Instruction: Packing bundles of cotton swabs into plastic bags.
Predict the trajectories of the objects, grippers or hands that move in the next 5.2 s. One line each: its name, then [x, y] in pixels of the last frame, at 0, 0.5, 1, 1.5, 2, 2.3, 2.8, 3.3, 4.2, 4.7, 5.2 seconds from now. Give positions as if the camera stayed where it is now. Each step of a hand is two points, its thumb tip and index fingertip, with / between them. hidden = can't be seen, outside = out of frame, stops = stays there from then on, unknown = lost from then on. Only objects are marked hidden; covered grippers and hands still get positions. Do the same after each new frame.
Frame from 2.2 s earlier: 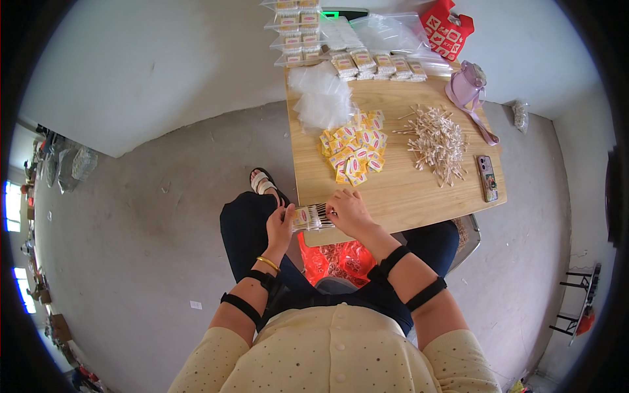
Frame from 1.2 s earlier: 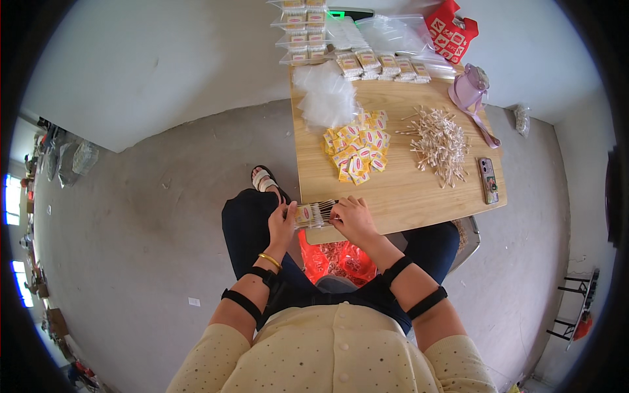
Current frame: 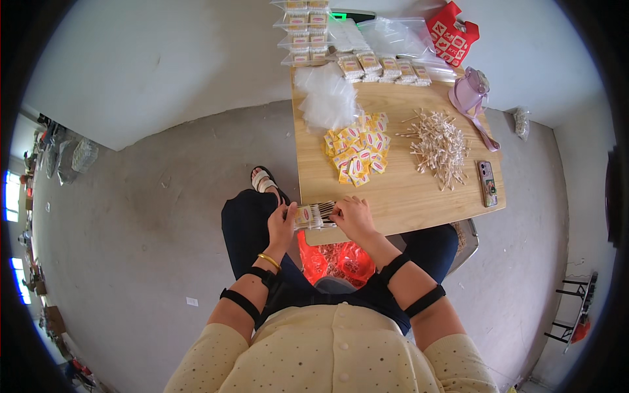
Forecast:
left hand: [295, 202]/[288, 218] [295, 203]/[290, 217] [288, 202]/[291, 216] [284, 204]/[287, 216] [287, 204]/[291, 213] [288, 203]/[293, 214] [299, 211]/[297, 210] [297, 209]/[300, 212] [288, 204]/[289, 215] [285, 210]/[275, 201] [312, 227]/[306, 209]
right hand: [332, 218]/[337, 216] [319, 232]/[325, 197] [324, 235]/[338, 197] [330, 229]/[344, 194] unknown

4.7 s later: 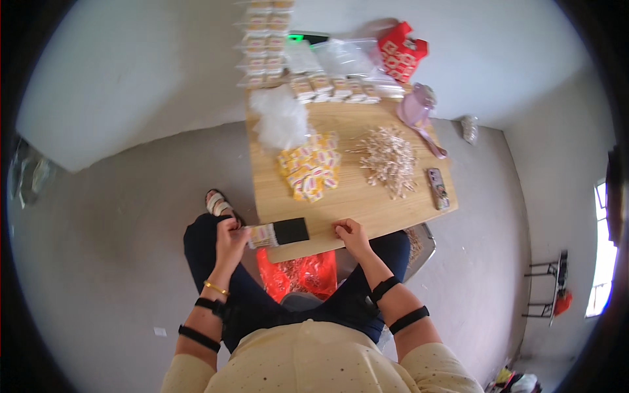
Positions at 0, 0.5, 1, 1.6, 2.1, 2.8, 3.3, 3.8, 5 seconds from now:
row of wooden cotton swabs: hidden hidden [343, 208] [338, 221] [332, 223] [339, 221] stops
left hand: [246, 229]/[235, 221] [275, 244]/[267, 227] [316, 251]/[316, 230] [330, 240]/[334, 211] [327, 246]/[329, 217] [336, 241]/[332, 209] [335, 242]/[333, 209] [336, 243]/[332, 211] [328, 246]/[332, 219]
right hand: [337, 227]/[334, 223] [366, 179]/[375, 181] [348, 220]/[351, 220] [383, 203]/[382, 197] [335, 211]/[336, 209] [360, 223]/[360, 217] [347, 223]/[350, 219] [344, 224]/[348, 220] [347, 232]/[347, 229]

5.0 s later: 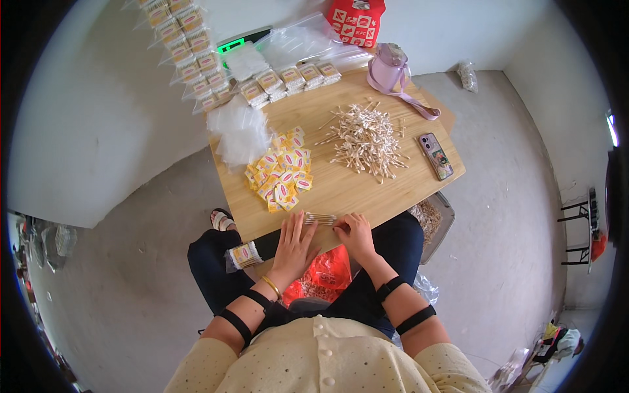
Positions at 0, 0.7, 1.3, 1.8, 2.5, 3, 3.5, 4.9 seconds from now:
right hand: [338, 230]/[337, 226] [338, 229]/[339, 226] [346, 170]/[347, 165] [335, 185]/[335, 183] [352, 166]/[358, 165] [346, 169]/[348, 167] [335, 186]/[339, 181] [325, 196]/[325, 193]

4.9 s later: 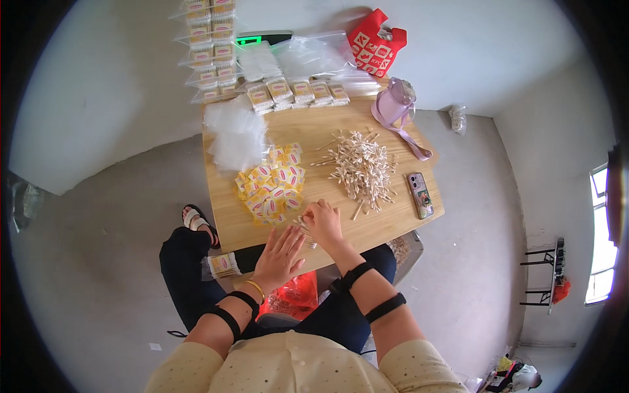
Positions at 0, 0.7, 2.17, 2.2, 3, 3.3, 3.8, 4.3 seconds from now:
single cotton swab: hidden hidden hidden hidden hidden hidden [294, 245] [286, 265]
left hand: [303, 261]/[303, 234] [306, 245]/[301, 216] [301, 253]/[288, 220] [302, 252]/[289, 219] [289, 259]/[294, 236] [291, 262]/[295, 239] [288, 245]/[286, 239] [281, 264]/[278, 260]
right hand: [309, 216]/[309, 213] [328, 222]/[322, 214] [292, 253]/[312, 225] [292, 253]/[312, 225] [305, 240]/[307, 233] [304, 238]/[305, 234] [302, 246]/[303, 241] [295, 268]/[296, 263]

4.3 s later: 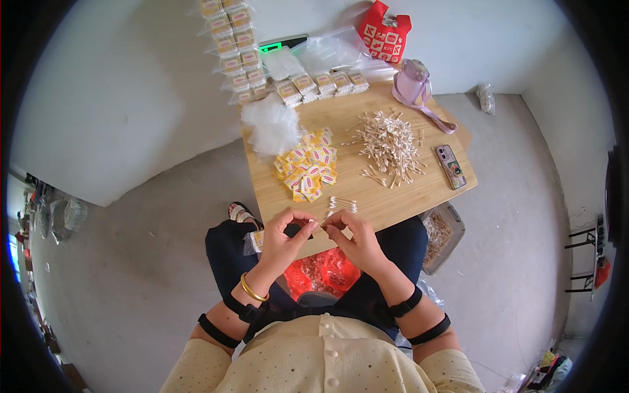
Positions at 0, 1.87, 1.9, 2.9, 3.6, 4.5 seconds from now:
left hand: [315, 224]/[313, 221] [310, 274]/[306, 252] [309, 274]/[305, 253] [306, 265]/[302, 251] stops
right hand: [328, 229]/[329, 225] [326, 268]/[328, 262] [326, 267]/[328, 261] [362, 184]/[364, 182] [349, 200]/[349, 196] [344, 207]/[347, 197]

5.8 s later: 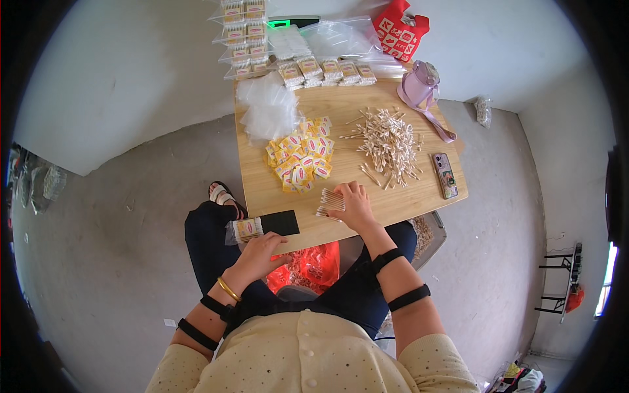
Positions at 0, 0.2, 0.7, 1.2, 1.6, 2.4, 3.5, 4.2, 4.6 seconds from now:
row of wooden cotton swabs: [330, 204] [330, 204] [337, 208] [335, 207] [328, 206] [327, 206] [270, 225] [268, 226] [262, 228]
left hand: [291, 259]/[284, 243] [291, 259]/[284, 243] [326, 207]/[333, 192] [315, 224]/[308, 191] [325, 225]/[312, 191] [327, 225]/[319, 192] [232, 213]/[243, 226] stops
right hand: [331, 214]/[336, 192] [330, 216]/[335, 191] [343, 229]/[355, 206] [321, 231]/[349, 199] [314, 223]/[334, 196] [318, 222]/[331, 194] [273, 237]/[277, 208] [271, 238]/[272, 210] [258, 247]/[265, 212]

